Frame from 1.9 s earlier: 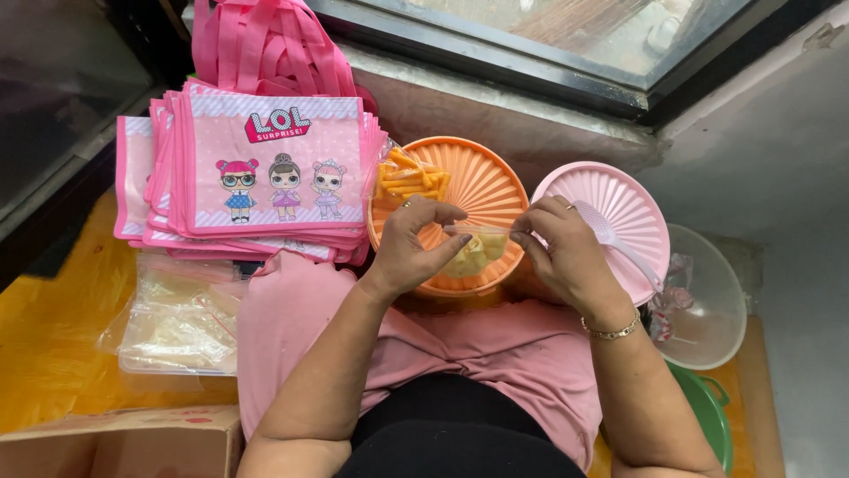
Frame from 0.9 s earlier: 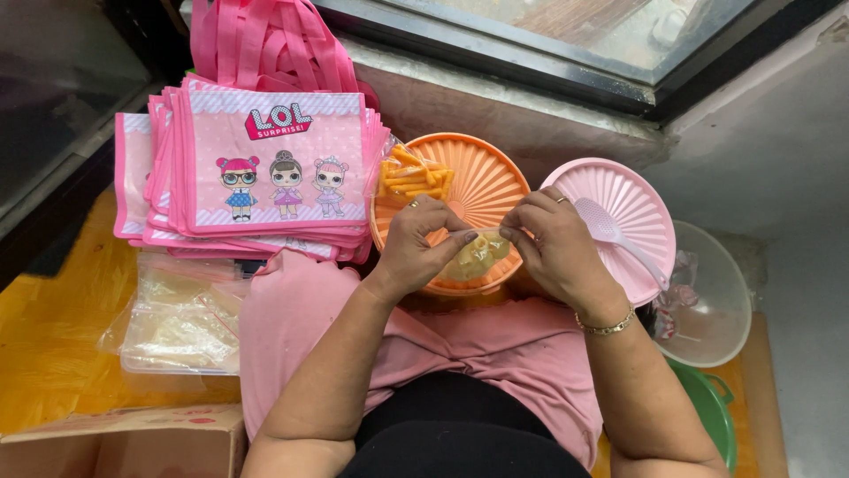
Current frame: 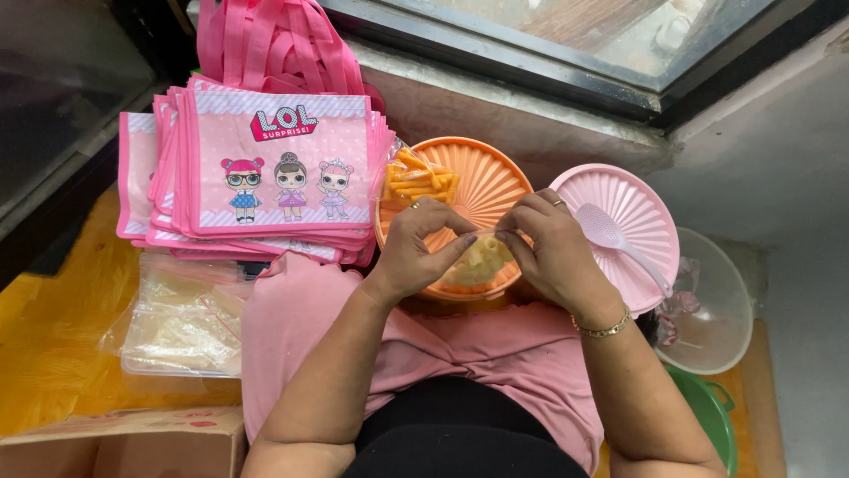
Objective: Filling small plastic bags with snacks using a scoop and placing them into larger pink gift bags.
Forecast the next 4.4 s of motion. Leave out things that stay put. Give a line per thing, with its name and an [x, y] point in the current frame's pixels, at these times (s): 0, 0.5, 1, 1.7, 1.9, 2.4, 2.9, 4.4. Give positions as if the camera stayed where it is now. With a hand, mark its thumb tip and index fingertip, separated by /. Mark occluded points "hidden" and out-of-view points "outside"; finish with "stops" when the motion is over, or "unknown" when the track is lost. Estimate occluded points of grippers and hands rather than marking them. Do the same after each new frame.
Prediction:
right hand: [498, 231]/[502, 231] [479, 234]/[484, 236] [484, 241]/[487, 234] [491, 240]/[498, 242] [507, 238]/[513, 238] [507, 243]/[512, 236] [511, 245]/[513, 243] [498, 241]/[502, 240]

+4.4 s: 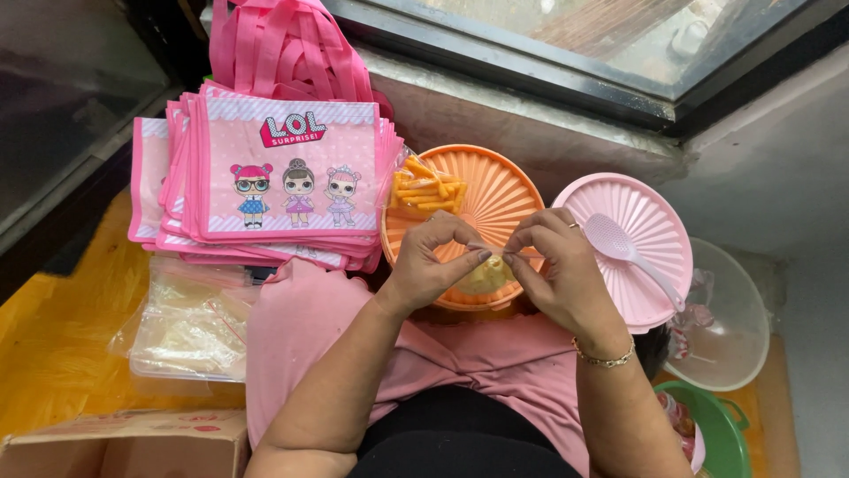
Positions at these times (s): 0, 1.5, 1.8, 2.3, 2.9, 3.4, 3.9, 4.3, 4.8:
clear bag of pale tube snacks: [484, 274] [493, 272] [501, 262] [502, 268] [492, 264] [491, 279] [482, 275] [484, 272] [484, 265]
left hand: [489, 254]/[483, 251] [488, 248]/[481, 251] [500, 267]/[490, 230] [509, 301]/[498, 263] [504, 297]/[493, 263] [492, 261]/[488, 241] [471, 237]/[468, 245] [471, 233]/[469, 239] [466, 226]/[463, 231]
right hand: [505, 254]/[508, 253] [532, 256]/[537, 260] [533, 256]/[534, 265] [524, 253]/[528, 223] [488, 231]/[492, 229] [496, 248]/[504, 248] [511, 250]/[521, 253] [529, 248]/[539, 257] [525, 234]/[516, 236]

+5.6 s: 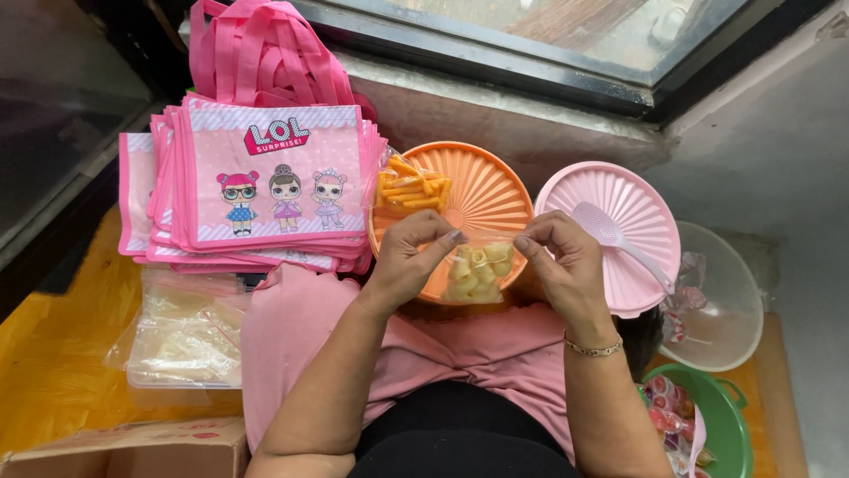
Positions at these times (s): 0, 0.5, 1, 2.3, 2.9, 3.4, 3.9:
clear bag of pale tube snacks: [478, 267] [463, 240] [467, 258] [414, 232] stops
left hand: [458, 232]/[463, 242] [426, 208]/[429, 207] [468, 250]/[460, 236] [223, 334]/[220, 346] [255, 362]/[258, 359] [247, 376]/[248, 368] [253, 366]/[257, 362]
right hand: [517, 237]/[519, 240] [477, 266]/[477, 237] [497, 267]/[505, 242] [486, 278]/[487, 273] [484, 276]/[484, 271] stops

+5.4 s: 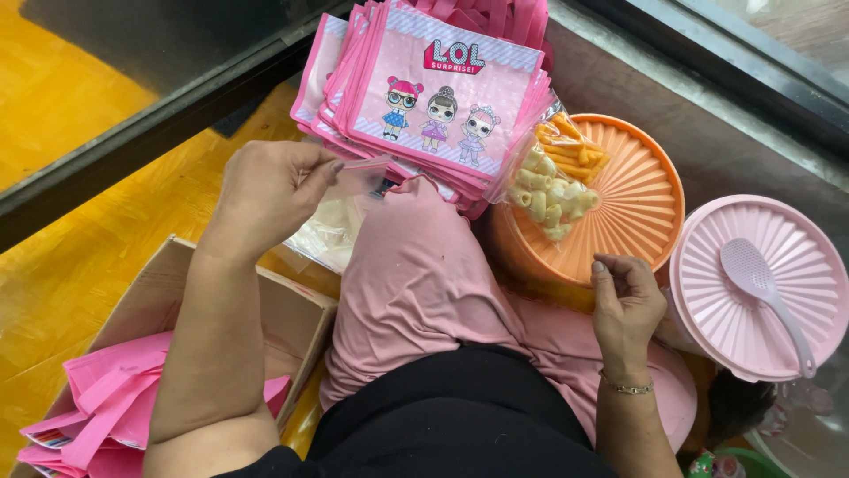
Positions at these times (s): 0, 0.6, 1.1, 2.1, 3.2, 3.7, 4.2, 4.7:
empty clear zip bag: [353, 179] [558, 303] [610, 278] [324, 168] hidden hidden hidden hidden
pack of clear plastic bags: [328, 228] [328, 228] [328, 228] [328, 228] [297, 205] [296, 204] [296, 204] [316, 212]
left hand: [332, 162]/[337, 172] [570, 259]/[571, 262] [564, 303]/[572, 283] [293, 157]/[301, 151] [351, 237]/[343, 213] [369, 220]/[349, 198] [372, 236]/[361, 233] [362, 195]/[328, 208]
right hand: [601, 261]/[599, 258] [564, 309]/[584, 241] [684, 262]/[670, 255] [561, 247]/[551, 233] [532, 263]/[522, 253] [531, 261]/[522, 252] [536, 261]/[527, 251] [540, 262]/[530, 252]

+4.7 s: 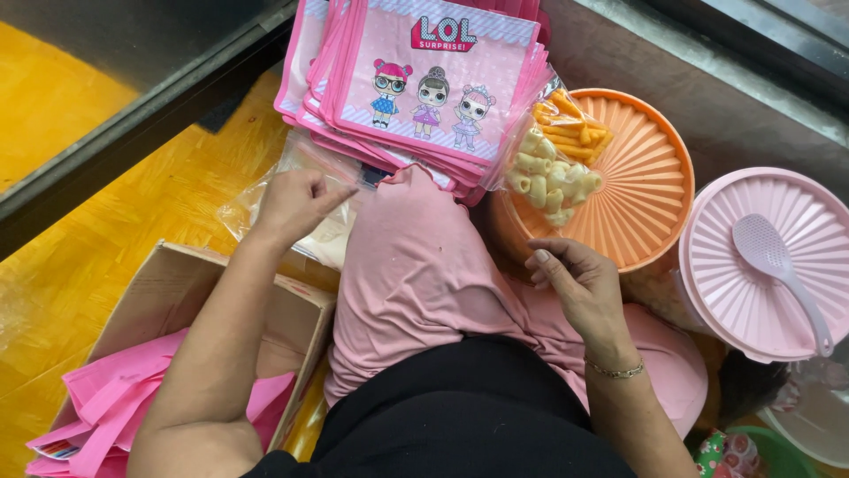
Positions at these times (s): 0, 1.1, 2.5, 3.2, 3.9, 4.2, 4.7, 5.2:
small clear zip bag: [337, 179] [556, 216] [655, 315] [660, 308] [671, 320] [669, 320] [754, 383] [736, 419]
left hand: [353, 190]/[319, 205] [562, 235]/[589, 194] [601, 289]/[597, 302] [617, 261]/[627, 280] [640, 338]/[690, 290] [666, 339]/[691, 297] [767, 417]/[770, 365] [727, 440]/[765, 406]
right hand: [540, 253]/[531, 243] [573, 248]/[572, 246] [719, 318]/[721, 319] [719, 326]/[721, 324] [697, 330]/[698, 325] [810, 369]/[801, 370] outside outside

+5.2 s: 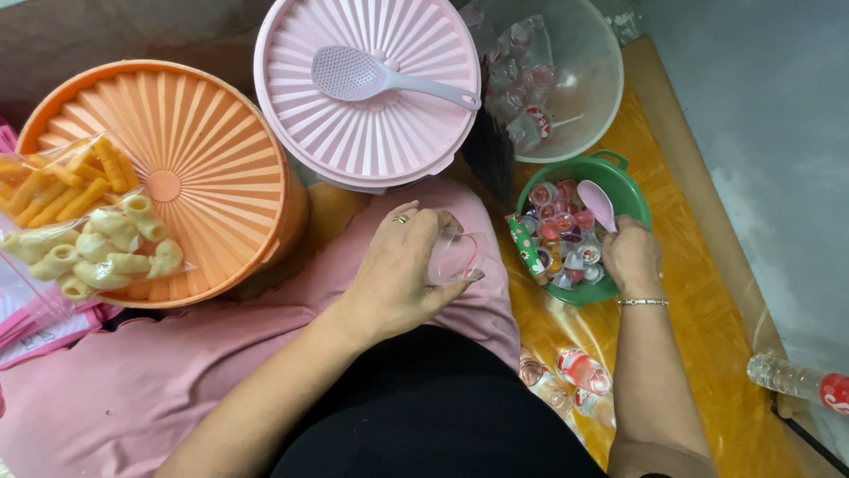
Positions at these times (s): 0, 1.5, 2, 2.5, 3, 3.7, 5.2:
small clear zip bag: [454, 258] [427, 234] [316, 215] [275, 199] [212, 188] [189, 197] [186, 211]
pink plastic scoop: [598, 207] [604, 241] [595, 232] [468, 182] [156, 148] [496, 77] [597, 253]
orange jelly cup: hidden [590, 231] [579, 215] [473, 188] [179, 144] hidden [186, 222]
left hand: [468, 276]/[455, 230] [451, 254]/[430, 205] [354, 214]/[298, 179] [307, 204]/[251, 166] [263, 197]/[187, 161] [246, 196]/[157, 158] [246, 198]/[168, 173]
right hand: [613, 237]/[614, 226] [628, 260]/[625, 253] [631, 252]/[616, 248] [527, 179]/[503, 181] [272, 116]/[269, 107] [537, 116]/[533, 109] [614, 261]/[610, 251]

